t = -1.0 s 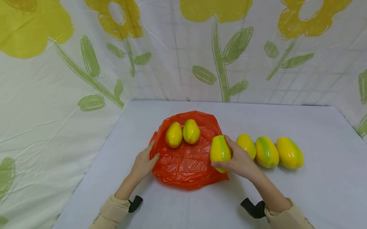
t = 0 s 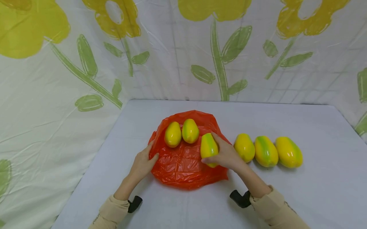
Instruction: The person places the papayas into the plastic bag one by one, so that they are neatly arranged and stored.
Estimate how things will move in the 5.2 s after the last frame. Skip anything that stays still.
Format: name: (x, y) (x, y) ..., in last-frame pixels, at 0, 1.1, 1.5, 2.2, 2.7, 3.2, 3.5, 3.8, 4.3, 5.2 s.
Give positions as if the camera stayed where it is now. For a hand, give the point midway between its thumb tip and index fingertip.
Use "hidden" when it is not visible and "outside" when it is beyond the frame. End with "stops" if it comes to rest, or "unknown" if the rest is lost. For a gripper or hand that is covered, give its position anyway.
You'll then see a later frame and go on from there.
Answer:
yellow-green papaya: (209, 150) (204, 143) (205, 141) (206, 139) (208, 140) (210, 139) (209, 136) (209, 132) stops
right hand: (205, 146) (200, 140) (201, 137) (203, 134) (206, 137) (208, 136) (208, 133) (208, 130) stops

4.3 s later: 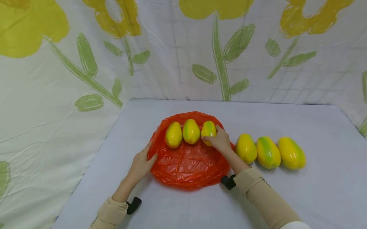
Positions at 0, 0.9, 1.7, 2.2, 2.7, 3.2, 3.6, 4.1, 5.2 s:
right hand: (207, 131) (207, 130) (215, 125) (232, 129) (253, 134) (295, 140) (303, 144) (300, 144) (299, 147)

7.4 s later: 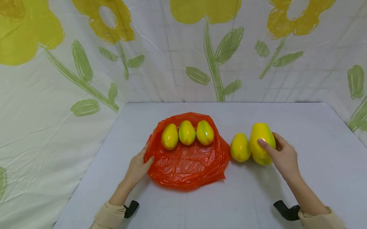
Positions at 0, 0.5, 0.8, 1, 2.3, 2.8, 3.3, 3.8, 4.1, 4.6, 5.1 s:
yellow-green papaya: (262, 141) (252, 142) (248, 141) (246, 141) (219, 147) (206, 153) (196, 159) (186, 163) (180, 164) (174, 164) (171, 163)
right hand: (265, 137) (254, 137) (250, 136) (247, 136) (219, 143) (206, 148) (194, 154) (184, 157) (178, 158) (172, 157) (168, 156)

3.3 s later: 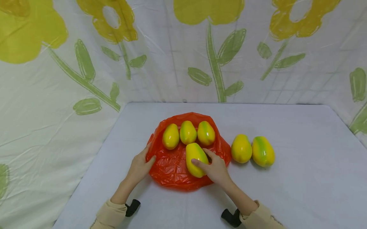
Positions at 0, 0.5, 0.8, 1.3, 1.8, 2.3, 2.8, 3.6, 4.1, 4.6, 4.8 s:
yellow-green papaya: (197, 160) (187, 163) (181, 164) (175, 164) (171, 163) stops
right hand: (195, 154) (185, 157) (179, 158) (173, 157) (169, 156) (166, 158) (171, 157) (189, 151) (195, 151) (205, 150) (212, 148)

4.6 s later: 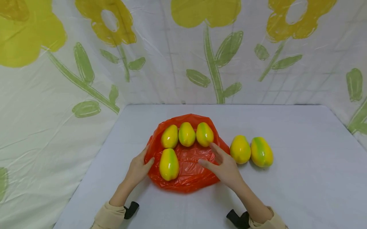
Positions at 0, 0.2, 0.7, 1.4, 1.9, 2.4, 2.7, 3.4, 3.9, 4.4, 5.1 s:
yellow-green papaya: (261, 152) (261, 152) (261, 152) (261, 152) (261, 152) (260, 152) (261, 152) (263, 149) (262, 144) (256, 142) (239, 148)
right hand: (203, 151) (211, 150) (228, 147) (253, 143) (261, 141) (262, 146) (263, 147) (266, 145) (264, 140) (257, 138) (239, 144)

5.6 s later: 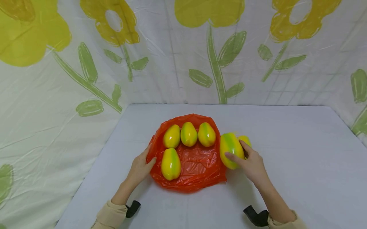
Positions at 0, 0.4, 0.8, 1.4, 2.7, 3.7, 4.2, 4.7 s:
yellow-green papaya: (232, 151) (219, 155) (209, 158) (201, 160) (189, 161) stops
right hand: (232, 147) (219, 150) (209, 153) (200, 156) (187, 156) (186, 155) (191, 154) (207, 151)

